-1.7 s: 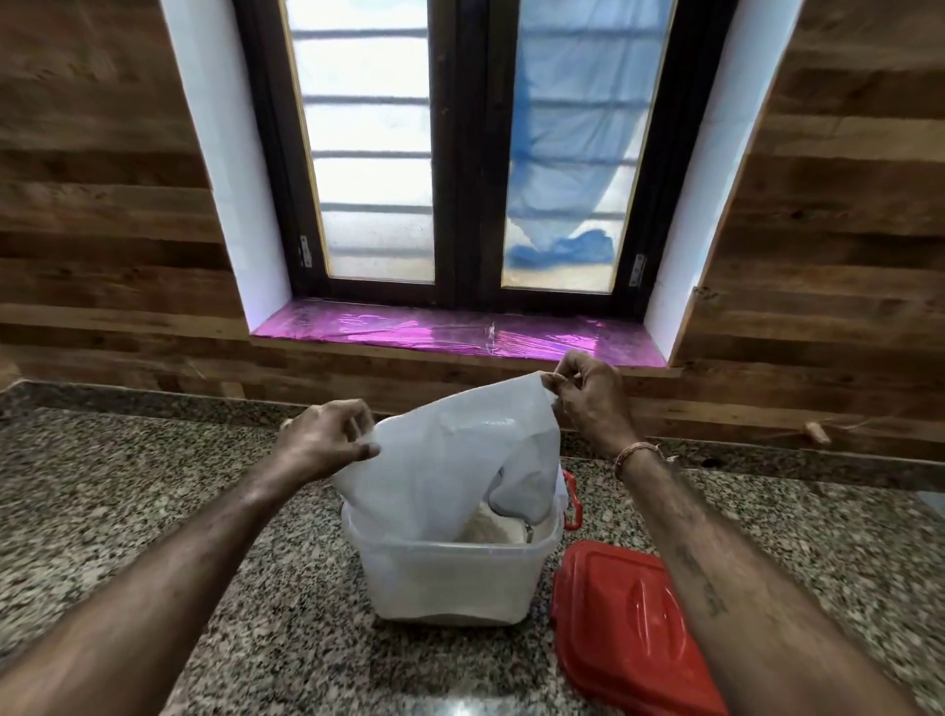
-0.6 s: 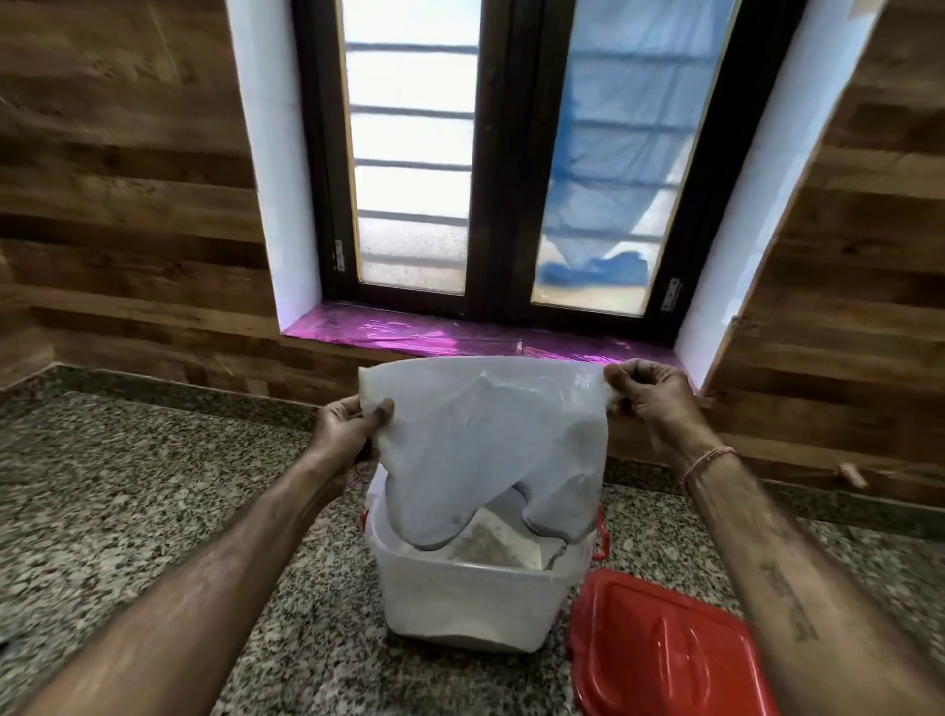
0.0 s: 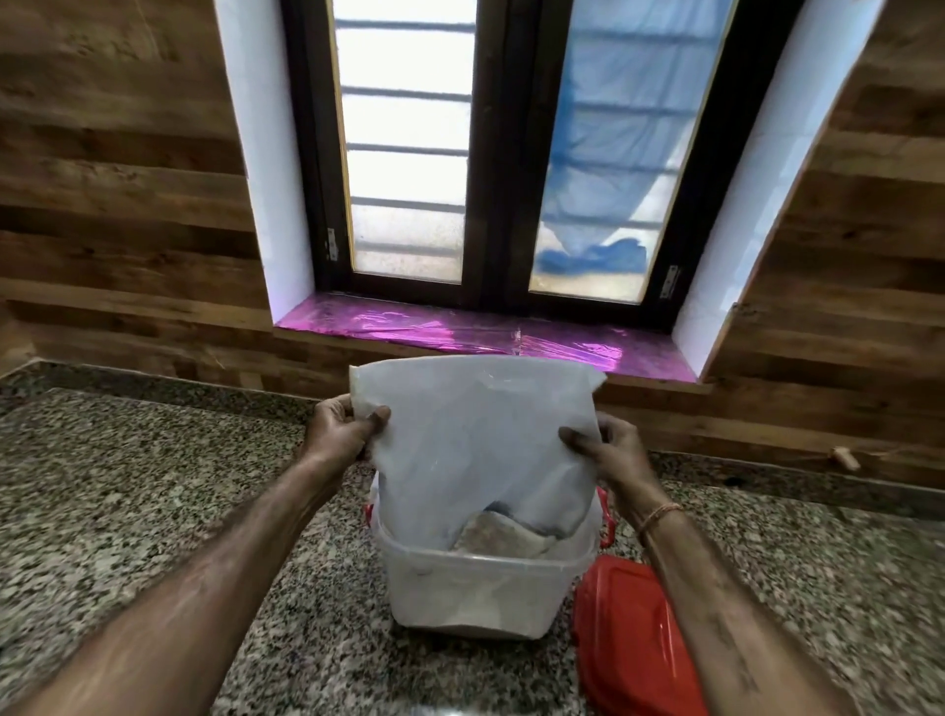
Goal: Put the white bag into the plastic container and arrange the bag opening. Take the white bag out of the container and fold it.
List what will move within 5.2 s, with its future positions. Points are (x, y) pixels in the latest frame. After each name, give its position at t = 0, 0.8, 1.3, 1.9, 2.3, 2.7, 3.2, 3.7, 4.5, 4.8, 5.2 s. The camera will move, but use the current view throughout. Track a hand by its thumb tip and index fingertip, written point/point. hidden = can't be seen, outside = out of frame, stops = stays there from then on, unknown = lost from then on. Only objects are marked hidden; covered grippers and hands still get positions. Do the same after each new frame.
white plastic bag: (475, 443) (487, 435) (492, 418) (281, 396) (198, 525) (201, 578) (205, 568) stops
translucent plastic container: (480, 576) (480, 576) (480, 576) (480, 576) (480, 576) (480, 576) (480, 576) (480, 576) (482, 525) (485, 526) (494, 584)
red container lid: (647, 638) (647, 638) (647, 638) (647, 638) (647, 638) (647, 638) (647, 638) (647, 638) (649, 631) (684, 611) (767, 501)
left hand: (389, 410)/(384, 410) (407, 455)/(405, 440) (408, 420)/(398, 421) (189, 378)/(167, 385) (114, 525)/(96, 523) (116, 564)/(88, 558) (243, 448)/(225, 429) (570, 499)/(537, 466) (619, 552)/(588, 518) (618, 555)/(586, 523) (603, 476)/(561, 457)
right hand: (556, 442)/(564, 437) (577, 446)/(575, 436) (582, 434)/(583, 437) (362, 366)/(373, 383) (269, 473)/(293, 470) (269, 547)/(303, 538) (291, 440)/(314, 418) (630, 502)/(645, 492) (692, 639)/(742, 660) (749, 615)/(783, 621) (838, 507)/(884, 515)

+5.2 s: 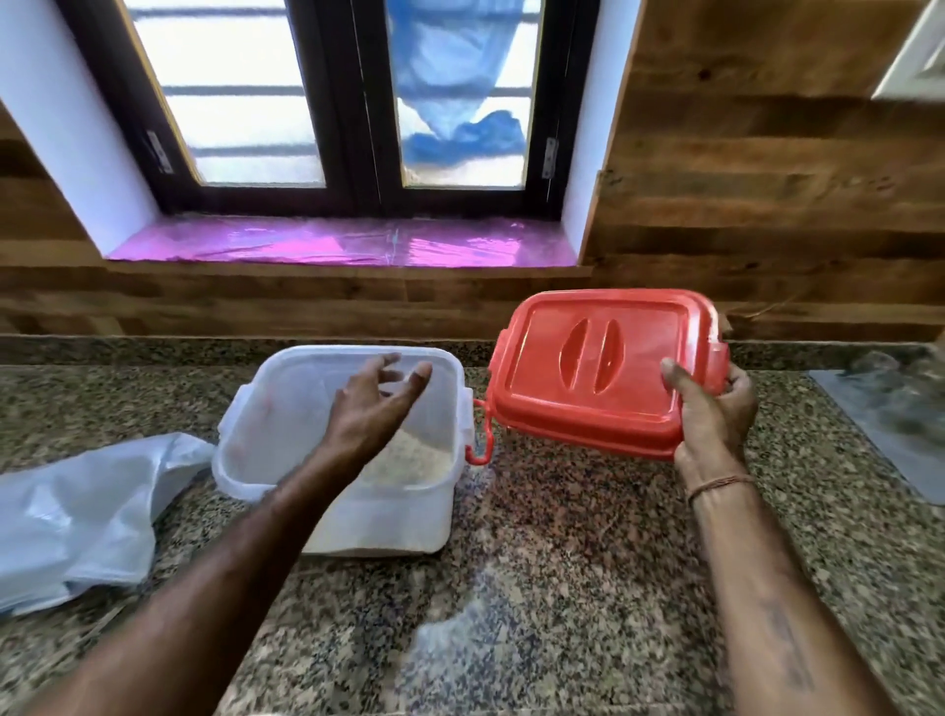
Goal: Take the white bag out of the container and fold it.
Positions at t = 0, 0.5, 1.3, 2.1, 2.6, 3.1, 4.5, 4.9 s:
white plastic bag: (81, 520) (81, 520) (81, 520) (81, 520) (81, 520) (81, 520) (103, 514) (120, 522)
translucent plastic container: (354, 450) (354, 450) (354, 450) (354, 450) (345, 502) (372, 403) (408, 371) (408, 371)
red container lid: (602, 366) (379, 352) (348, 409) (349, 414) (352, 415) (369, 330) (391, 307) (391, 307)
left hand: (426, 363)/(400, 352) (286, 320)/(274, 316) (263, 393)/(255, 390) (261, 390)/(235, 395) (258, 395)/(254, 397) (300, 312)/(295, 336) (5, 485)/outside outside
right hand: (661, 361)/(707, 363) (455, 345)/(483, 344) (419, 382)/(461, 391) (437, 386)/(468, 405) (432, 397)/(456, 408) (431, 321)/(440, 340) (130, 486)/(145, 501) (134, 511)/(141, 531)

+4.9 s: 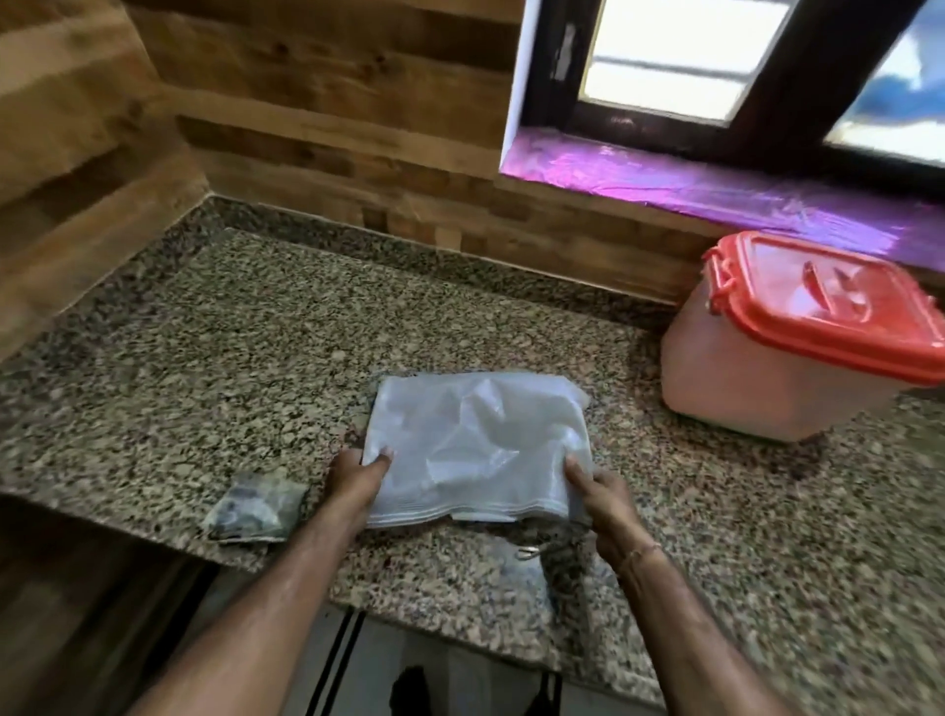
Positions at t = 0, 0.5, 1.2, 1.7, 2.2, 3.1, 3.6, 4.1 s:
white plastic bag: (475, 447) (488, 460) (522, 446) (530, 455) (513, 468) (526, 492) (511, 502) (532, 509)
left hand: (390, 448)/(376, 463) (392, 465)/(388, 474) (500, 499)/(488, 492) (445, 470)/(459, 482) (425, 495)/(420, 522) (473, 449)/(469, 450) (462, 369)/(469, 359) (473, 382)/(480, 393)
right hand: (562, 461)/(554, 479) (599, 462)/(588, 488) (542, 478)/(524, 488) (580, 505)/(566, 510) (580, 530)/(589, 519) (597, 450)/(593, 474) (573, 380)/(574, 408) (576, 380)/(575, 396)

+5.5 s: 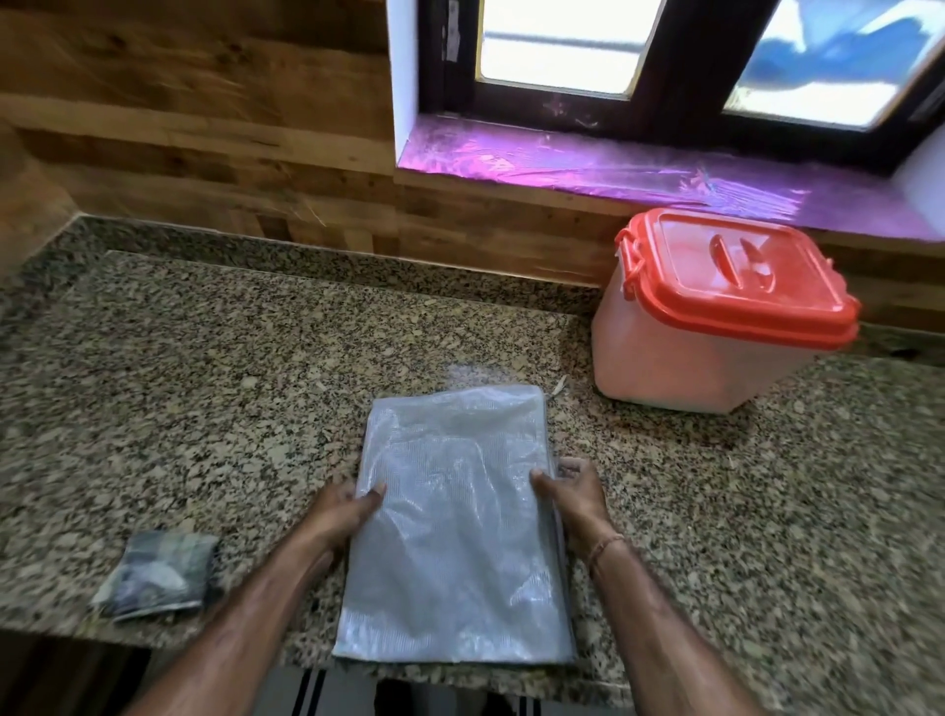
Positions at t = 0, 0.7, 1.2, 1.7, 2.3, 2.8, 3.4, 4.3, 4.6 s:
white plastic bag: (458, 520) (455, 464) (449, 508) (464, 517) (468, 531) (460, 504) (452, 421) (438, 517) (357, 487)
left hand: (390, 486)/(388, 503) (361, 415)/(360, 451) (370, 514)/(365, 561) (419, 568)/(396, 486) (450, 540)/(405, 494) (431, 479)/(417, 488) (399, 396)/(400, 427) (405, 527)/(397, 528) (324, 509)/(315, 507)
right hand: (529, 474)/(543, 474) (547, 409)/(542, 445) (530, 500)/(556, 527) (533, 510)/(548, 514) (501, 537)/(505, 553) (517, 486)/(526, 507) (516, 428)/(506, 452) (473, 526)/(482, 535) (425, 481)/(435, 488)

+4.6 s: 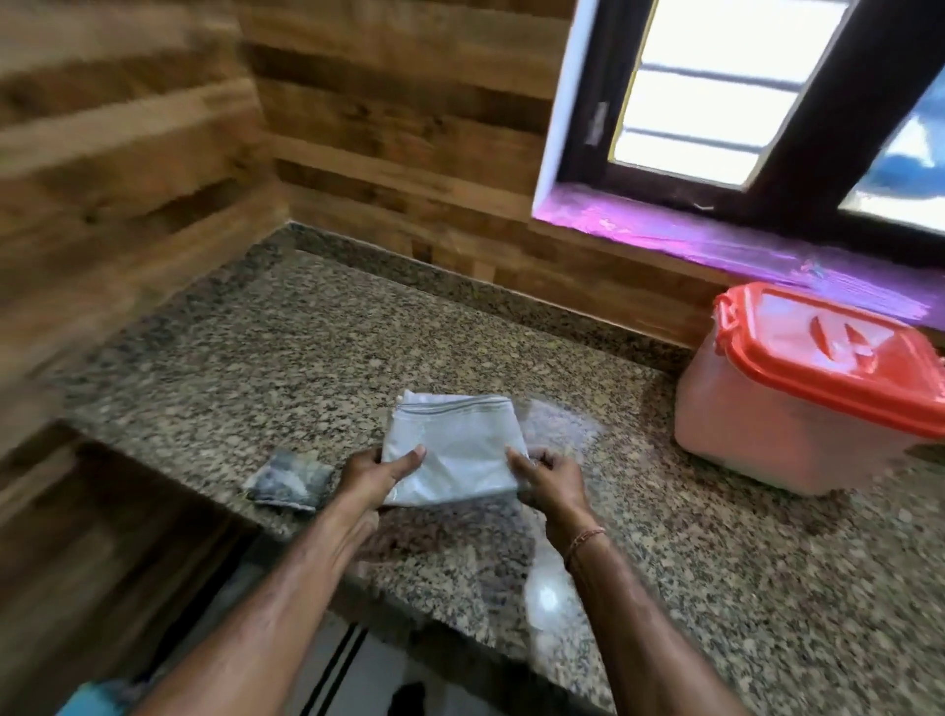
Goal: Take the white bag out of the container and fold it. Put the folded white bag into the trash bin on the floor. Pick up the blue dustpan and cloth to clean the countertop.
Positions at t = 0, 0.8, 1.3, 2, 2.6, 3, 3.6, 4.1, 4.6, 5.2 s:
white plastic bag: (452, 449) outside outside outside outside hidden hidden hidden hidden hidden
blue dustpan: (86, 703) (86, 703) (86, 703) outside outside outside outside outside (241, 629) (353, 683)
small grey folded cloth: (291, 481) (291, 481) (291, 481) (291, 481) (291, 481) (291, 481) (291, 481) (291, 481) (310, 468) (400, 478)
left hand: (428, 452)/(419, 453) outside outside outside outside outside (77, 715)/(75, 682) (281, 550)/(255, 526) (335, 497)/(305, 461) (408, 498)/(403, 471)
right hand: (508, 457)/(513, 469) outside outside outside outside outside outside outside outside outside

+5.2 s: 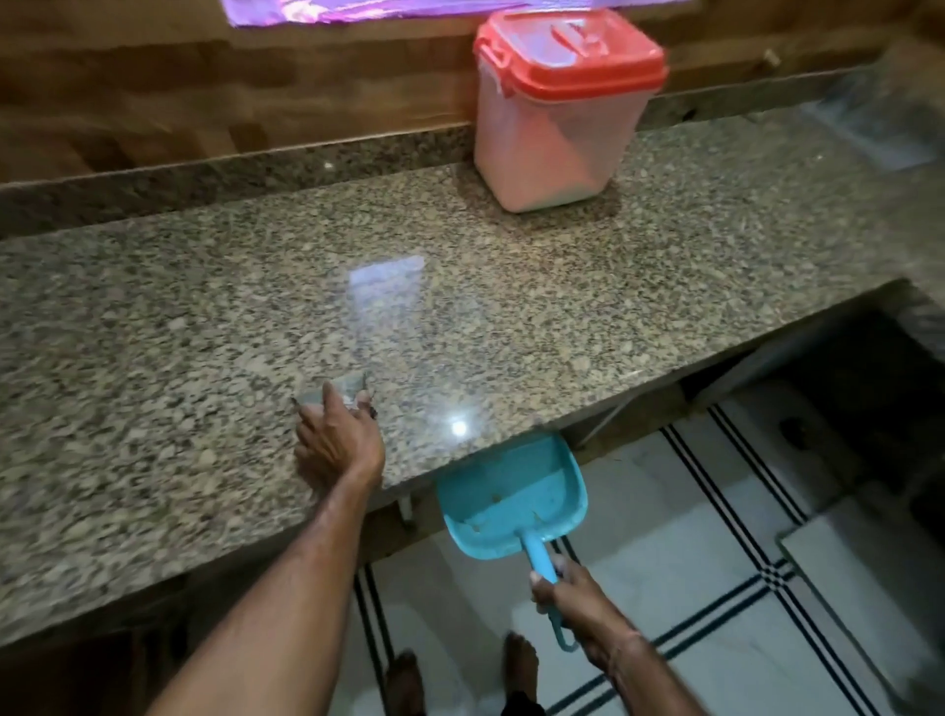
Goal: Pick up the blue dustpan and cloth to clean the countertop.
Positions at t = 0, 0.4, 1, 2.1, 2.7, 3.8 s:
blue dustpan: (511, 496) (587, 463) (660, 436) (656, 406) (656, 390) (685, 387)
small grey folded cloth: (334, 394) (540, 374) (621, 343) (582, 301) (545, 251) (597, 217)
left hand: (360, 401)/(331, 387) (540, 380)/(532, 367) (628, 347)/(618, 344) (589, 295)/(586, 300) (553, 244)/(550, 247) (613, 209)/(590, 219)
right hand: (539, 583)/(534, 578) (582, 528)/(584, 531) (644, 501)/(642, 504) (658, 456)/(650, 458) (655, 444)/(652, 442) (681, 448)/(677, 447)

